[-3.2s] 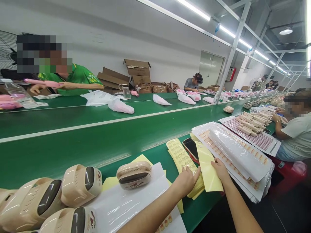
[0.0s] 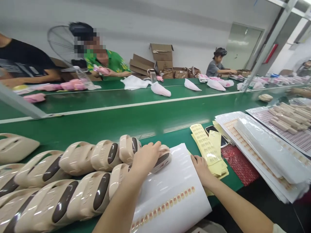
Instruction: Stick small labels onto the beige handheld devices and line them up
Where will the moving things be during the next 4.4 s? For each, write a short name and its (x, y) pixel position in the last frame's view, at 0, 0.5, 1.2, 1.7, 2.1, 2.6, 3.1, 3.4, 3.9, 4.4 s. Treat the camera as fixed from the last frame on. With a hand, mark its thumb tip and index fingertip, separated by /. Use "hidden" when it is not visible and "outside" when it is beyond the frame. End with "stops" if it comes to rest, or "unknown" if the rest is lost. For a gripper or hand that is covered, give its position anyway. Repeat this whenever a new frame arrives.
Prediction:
bunch of empty yellow backing sheets: (207, 190) (207, 190) (207, 190) (203, 200) (200, 196) (208, 203) (210, 205) (217, 209) (238, 179) (240, 151)
left hand: (159, 151)/(159, 151) (209, 210)/(201, 192) (206, 197)/(193, 194) (201, 195)/(191, 192) (199, 189)/(189, 189) (206, 222)/(206, 201) (201, 232)/(206, 204) (205, 227)/(199, 213) (182, 193)/(185, 184) (179, 174)/(194, 170)
right hand: (193, 168)/(190, 158) (192, 160)/(191, 158) (191, 201)/(186, 185) (192, 207)/(191, 191) (195, 201)/(209, 182) (221, 198)/(220, 199) (212, 207)/(207, 200) (231, 213)/(228, 217) (269, 204)/(267, 195) (232, 167)/(230, 171)

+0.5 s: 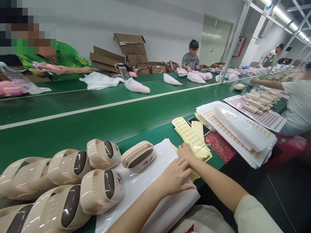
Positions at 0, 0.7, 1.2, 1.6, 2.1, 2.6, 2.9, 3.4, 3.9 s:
bunch of empty yellow backing sheets: (193, 175) (193, 175) (191, 184) (188, 182) (196, 185) (197, 186) (204, 188) (218, 157) (216, 132)
left hand: (196, 190)/(188, 177) (192, 179)/(180, 181) (187, 179)/(179, 180) (184, 174)/(176, 177) (196, 201)/(195, 184) (192, 211)/(195, 187) (195, 205)/(189, 196) (167, 182)/(171, 173) (164, 166)/(179, 160)
right hand: (178, 152)/(177, 151) (181, 188)/(175, 175) (183, 193)/(180, 179) (185, 187)/(197, 167) (207, 178)/(207, 179) (200, 187)/(196, 183) (216, 187)/(214, 191) (241, 170)/(240, 163) (210, 148)/(209, 152)

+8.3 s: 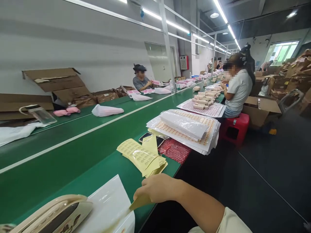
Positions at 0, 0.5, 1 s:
bunch of empty yellow backing sheets: (136, 204) (163, 172) (192, 170)
right hand: (148, 199)/(134, 201) (205, 175)/(191, 159) (219, 175)/(208, 167)

